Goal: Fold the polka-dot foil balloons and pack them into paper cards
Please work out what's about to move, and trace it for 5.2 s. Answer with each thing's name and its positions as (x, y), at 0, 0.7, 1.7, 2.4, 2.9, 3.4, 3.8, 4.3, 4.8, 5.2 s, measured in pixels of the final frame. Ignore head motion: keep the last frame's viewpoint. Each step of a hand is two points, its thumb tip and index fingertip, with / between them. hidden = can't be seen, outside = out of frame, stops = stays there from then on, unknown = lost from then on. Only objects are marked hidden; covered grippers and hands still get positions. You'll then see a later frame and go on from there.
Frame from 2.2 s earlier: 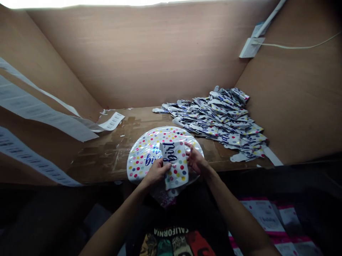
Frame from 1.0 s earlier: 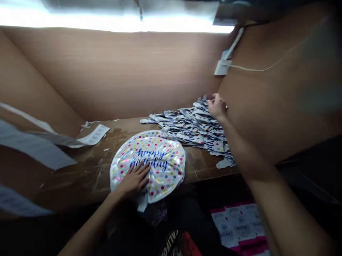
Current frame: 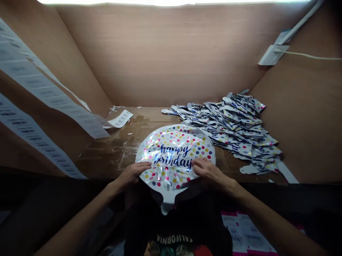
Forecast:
polka-dot foil balloon: (174, 160) (169, 148) (208, 163) (222, 149) (195, 166) (201, 164) (211, 159) (201, 178) (195, 185) (191, 179)
left hand: (146, 176)/(154, 168) (148, 137)/(144, 142) (195, 147)/(194, 149) (202, 136)/(199, 140) (174, 173)/(176, 174) (187, 155)/(185, 150) (206, 160)/(203, 159) (191, 156)/(193, 160) (186, 170)/(187, 168) (193, 167)/(186, 173)
right hand: (195, 173)/(193, 173) (196, 143)/(197, 147) (228, 165)/(229, 166) (232, 147)/(234, 133) (215, 179)/(208, 177) (217, 165)/(218, 171) (226, 165)/(225, 162) (210, 163)/(209, 165) (204, 173)/(202, 172) (200, 167)/(199, 169)

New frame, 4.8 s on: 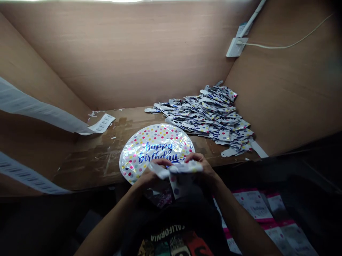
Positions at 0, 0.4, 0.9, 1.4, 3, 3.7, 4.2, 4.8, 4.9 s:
polka-dot foil balloon: (181, 176) (177, 172) (236, 80) (223, 90) stops
polka-dot foil balloon: (157, 151) (157, 151) (157, 151) (151, 144) (153, 150) (164, 142) (180, 157) (174, 160) (173, 159)
left hand: (170, 164)/(171, 162) (177, 160)/(171, 167) (151, 172)/(157, 161) (150, 172)/(153, 159) (124, 147)/(126, 152) (137, 143)/(133, 136) (167, 150)/(164, 147) (153, 173)/(158, 170) (151, 170)/(155, 168)
right hand: (187, 164)/(186, 163) (183, 159)/(183, 161) (257, 75)/(254, 80) (170, 163)/(168, 163) (181, 136)/(181, 139) (197, 142)/(200, 142) (204, 149)/(209, 147) (196, 170)/(191, 169) (196, 167)/(194, 167)

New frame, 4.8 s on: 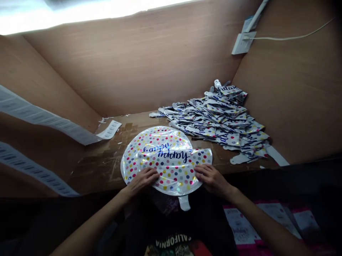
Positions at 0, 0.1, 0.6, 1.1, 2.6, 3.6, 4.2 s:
polka-dot foil balloon: (175, 168) (175, 167) (181, 164) (181, 166) (177, 178) hidden hidden
polka-dot foil balloon: (149, 144) (149, 144) (149, 144) (149, 144) (149, 144) (154, 159) (151, 160)
left hand: (155, 181)/(160, 178) (153, 177)/(158, 175) (177, 161)/(175, 156) (176, 162)/(175, 164) (175, 168)/(175, 172) (130, 189)/(140, 184) (131, 166)/(130, 174)
right hand: (200, 178)/(195, 178) (201, 175)/(198, 175) (198, 160)/(203, 162) (187, 159)/(185, 158) (180, 165)/(180, 167) (182, 187)/(171, 180) (183, 151)/(189, 157)

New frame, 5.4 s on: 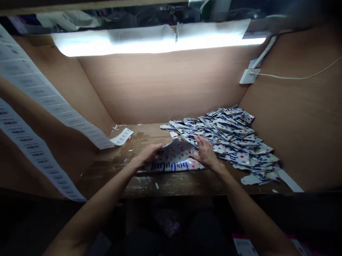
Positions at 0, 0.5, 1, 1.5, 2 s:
polka-dot foil balloon: (175, 156) (172, 178) (176, 171) (183, 187) (183, 192)
left hand: (161, 153)/(161, 153) (152, 192)/(157, 192) (173, 170)/(170, 166) (174, 180)/(172, 176) (175, 184)/(180, 183)
right hand: (191, 152)/(194, 137) (196, 187)/(191, 186) (190, 168)/(194, 165) (186, 175)/(183, 173) (192, 178)/(189, 181)

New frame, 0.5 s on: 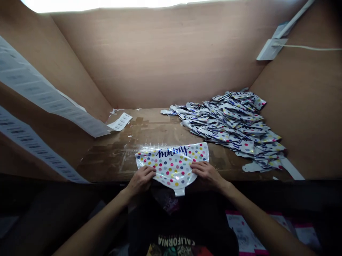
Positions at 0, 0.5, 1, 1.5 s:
polka-dot foil balloon: (173, 165) (176, 158) (184, 176) (184, 181)
left hand: (152, 177)/(157, 177) (173, 157)/(170, 153) (174, 167)/(172, 163) (176, 172)/(180, 171)
right hand: (196, 173)/(191, 172) (191, 155)/(195, 152) (187, 163)/(184, 161) (193, 166)/(190, 169)

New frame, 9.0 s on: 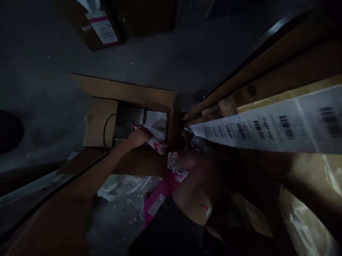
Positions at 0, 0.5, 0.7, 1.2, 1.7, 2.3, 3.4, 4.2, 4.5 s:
stack of white and pink paper cards: (152, 141) (186, 199) outside outside outside outside outside outside outside

